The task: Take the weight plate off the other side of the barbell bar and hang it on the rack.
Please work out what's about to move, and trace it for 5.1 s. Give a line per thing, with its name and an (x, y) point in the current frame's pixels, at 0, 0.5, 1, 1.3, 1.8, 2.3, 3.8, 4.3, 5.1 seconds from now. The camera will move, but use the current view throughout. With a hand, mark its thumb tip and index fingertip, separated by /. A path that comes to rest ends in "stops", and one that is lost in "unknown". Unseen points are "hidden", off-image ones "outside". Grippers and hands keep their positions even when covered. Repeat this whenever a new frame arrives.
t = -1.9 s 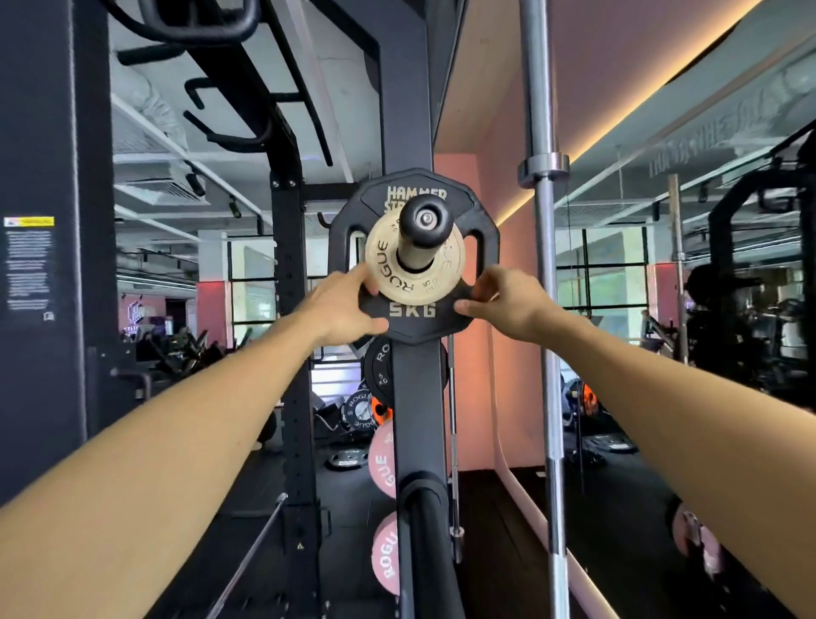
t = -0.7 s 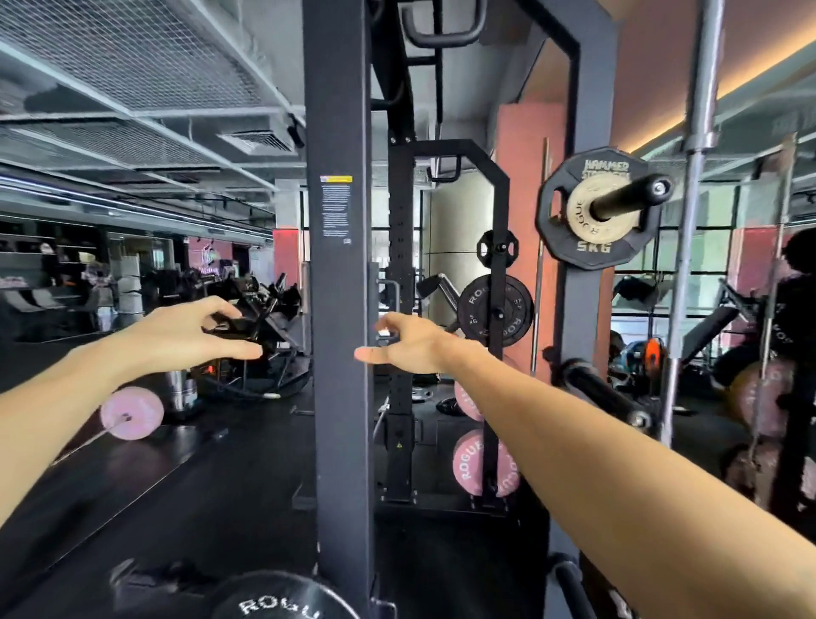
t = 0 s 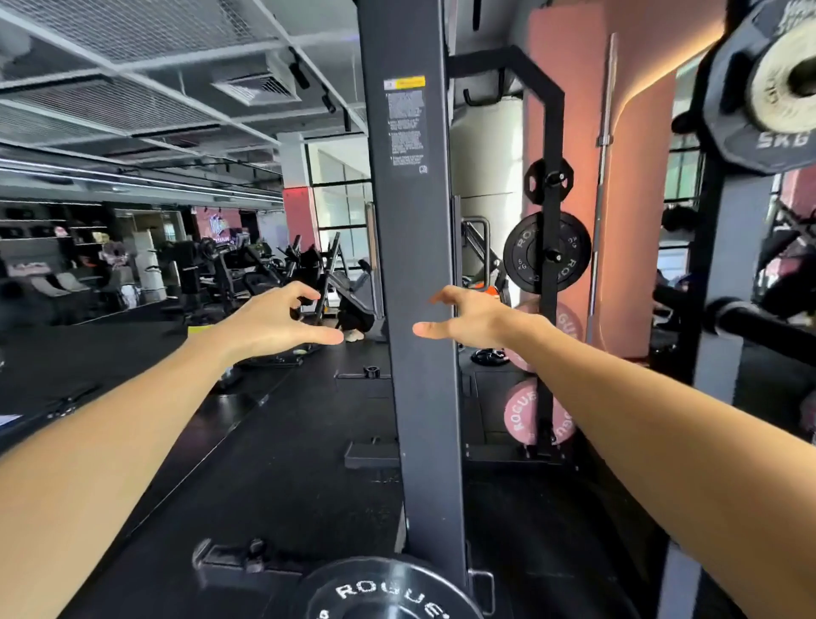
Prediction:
black Rogue 5 kg bumper plate: (386, 600) (386, 600) (386, 600) outside (388, 614) outside outside (343, 607) (582, 464)
left hand: (344, 334)/(326, 297) (367, 407)/(354, 367) (331, 606)/(319, 538) outside/(303, 575) (339, 611)/(312, 563) outside/(297, 606) outside (188, 555)/(150, 427) (408, 334)/(314, 187)
right hand: (414, 328)/(432, 302) (424, 413)/(445, 384) (409, 611)/(435, 560) outside/(445, 594) outside/(453, 583) outside outside outside/(471, 503) outside

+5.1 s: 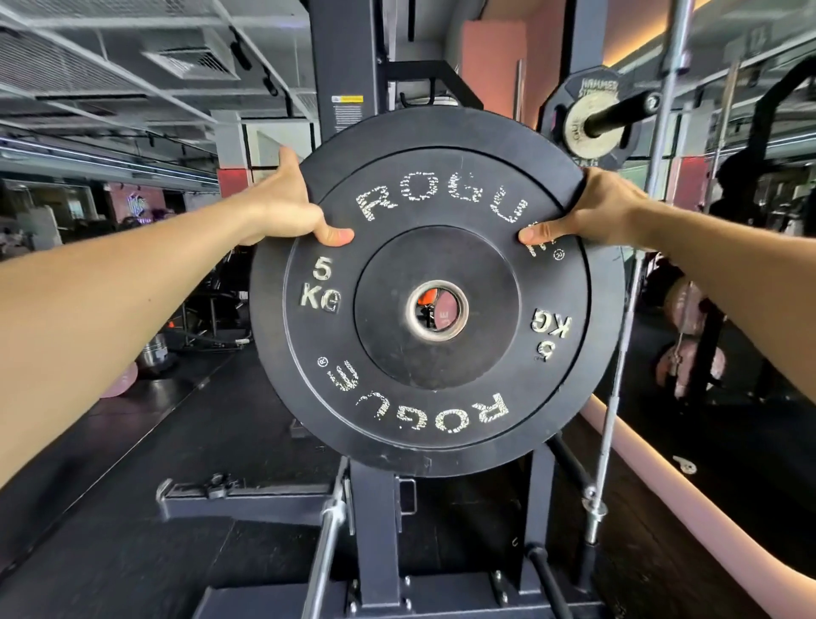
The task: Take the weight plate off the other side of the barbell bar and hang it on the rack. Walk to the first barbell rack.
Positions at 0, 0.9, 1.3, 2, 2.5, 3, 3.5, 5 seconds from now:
black Rogue 5 kg bumper plate: (436, 308) (719, 292) (653, 294) (593, 282) (577, 276) (580, 273) (580, 273) hidden
left hand: (356, 238)/(306, 171) (647, 242)/(593, 197) (596, 255)/(554, 215) (547, 257)/(520, 226) (536, 252)/(512, 225) (545, 319)/(527, 289) (635, 586)/(596, 575) outside
right hand: (519, 240)/(530, 208) (815, 231)/(784, 211) (718, 246)/(708, 220) (636, 248)/(647, 224) (615, 247)/(632, 225) (625, 319)/(633, 298) (679, 571)/(680, 571) outside

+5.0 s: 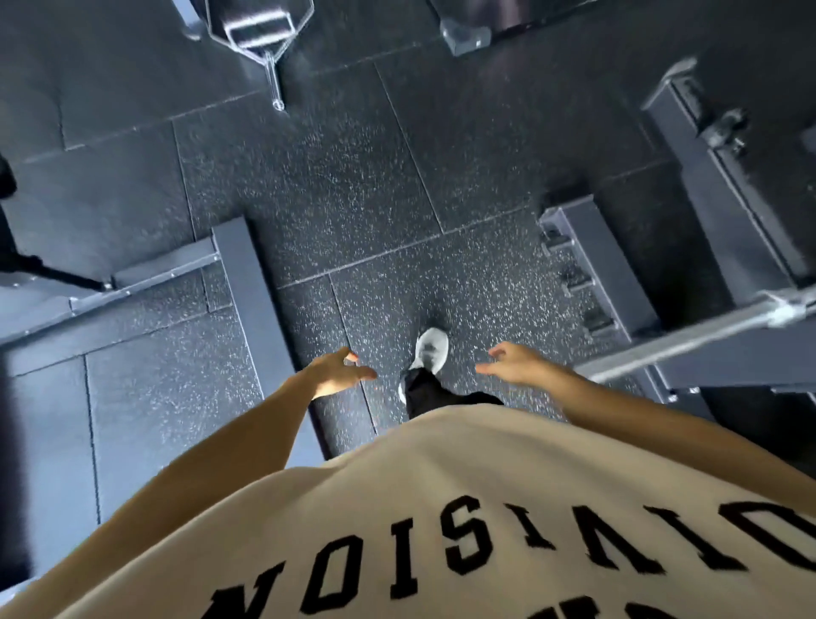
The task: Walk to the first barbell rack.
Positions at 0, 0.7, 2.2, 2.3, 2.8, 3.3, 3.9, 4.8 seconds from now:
left hand: (378, 372)/(360, 361) (417, 51)/(404, 63) outside outside outside outside outside outside
right hand: (474, 368)/(490, 354) (491, 80)/(507, 93) outside outside outside outside outside outside

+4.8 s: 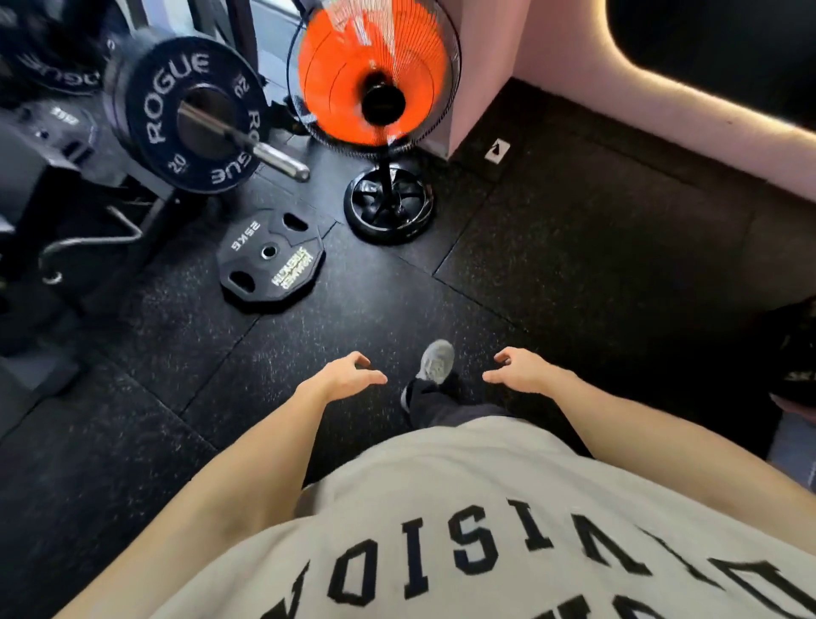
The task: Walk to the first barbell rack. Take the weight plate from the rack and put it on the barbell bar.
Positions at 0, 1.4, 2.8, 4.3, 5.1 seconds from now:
left hand: (385, 377)/(368, 367) (623, 31)/(620, 38) outside unknown
right hand: (481, 377)/(495, 361) (658, 80)/(671, 104) outside unknown

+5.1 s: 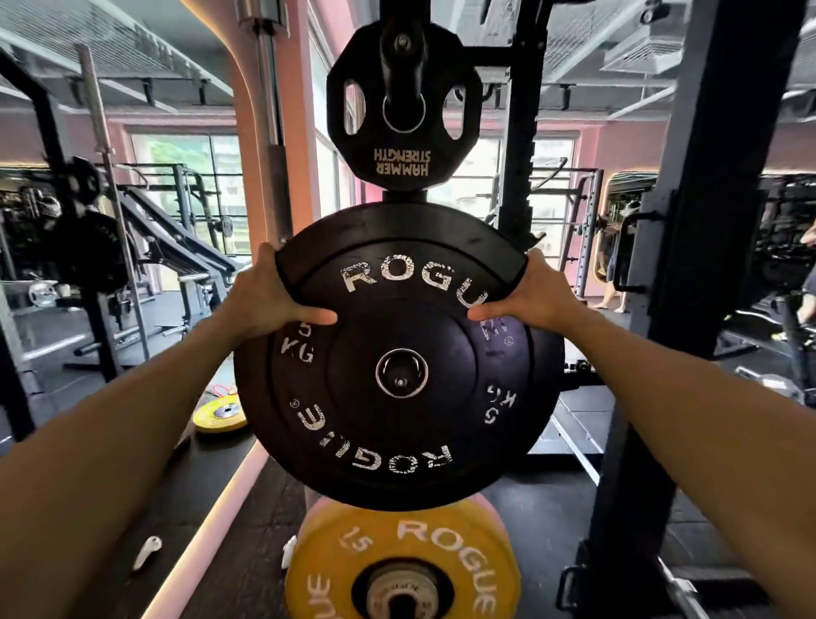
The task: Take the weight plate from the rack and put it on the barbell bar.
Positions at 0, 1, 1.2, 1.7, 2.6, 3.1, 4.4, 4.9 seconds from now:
black Rogue 5 kg bumper plate: (402, 368) outside outside outside outside outside outside outside
left hand: (338, 319)/(283, 262) outside/(509, 346) outside outside outside outside outside outside
right hand: (470, 314)/(514, 267) outside outside outside outside outside outside outside

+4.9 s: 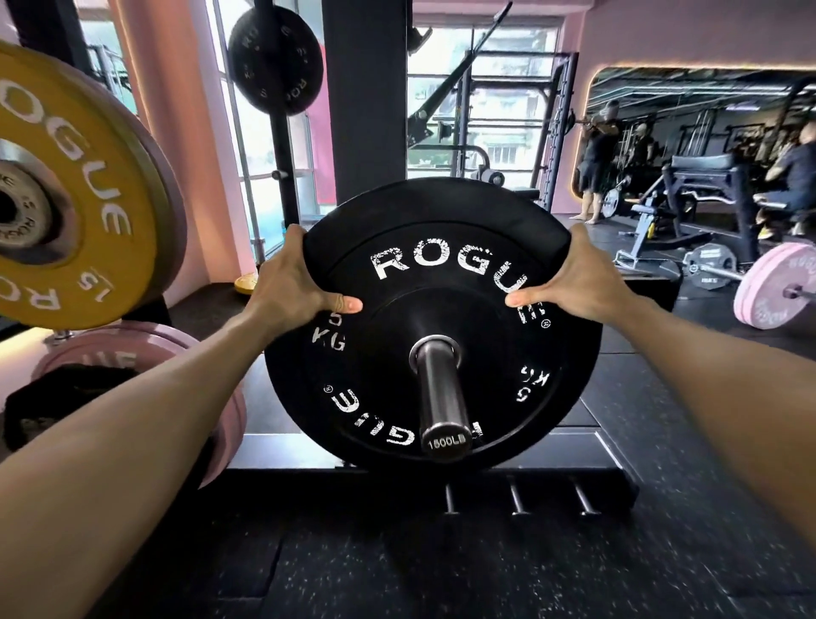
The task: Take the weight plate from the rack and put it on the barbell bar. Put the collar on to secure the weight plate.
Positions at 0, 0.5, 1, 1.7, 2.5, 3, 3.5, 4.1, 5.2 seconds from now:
black Rogue 5 kg bumper plate: (435, 347) (427, 302) (425, 284) (422, 276) stops
black barbell collar: (565, 253) (565, 253) (565, 253) (565, 253) (584, 256) (592, 256) (540, 269) (469, 428) (435, 339)
left hand: (364, 303)/(315, 246) (374, 269)/(335, 227) (376, 253)/(344, 219) (467, 173)/(445, 172) (575, 268)/(570, 266) (574, 266)/(579, 262) (500, 269)/(497, 246) (417, 355)/(448, 426) (410, 321)/(431, 356)
right hand: (503, 299)/(549, 247) (477, 264)/(522, 213) (465, 248)/(502, 210) (543, 196)/(567, 197) (597, 260)/(597, 269) (614, 258)/(608, 257) (563, 251)/(550, 256) (511, 361)/(515, 394) (463, 323)/(464, 341)

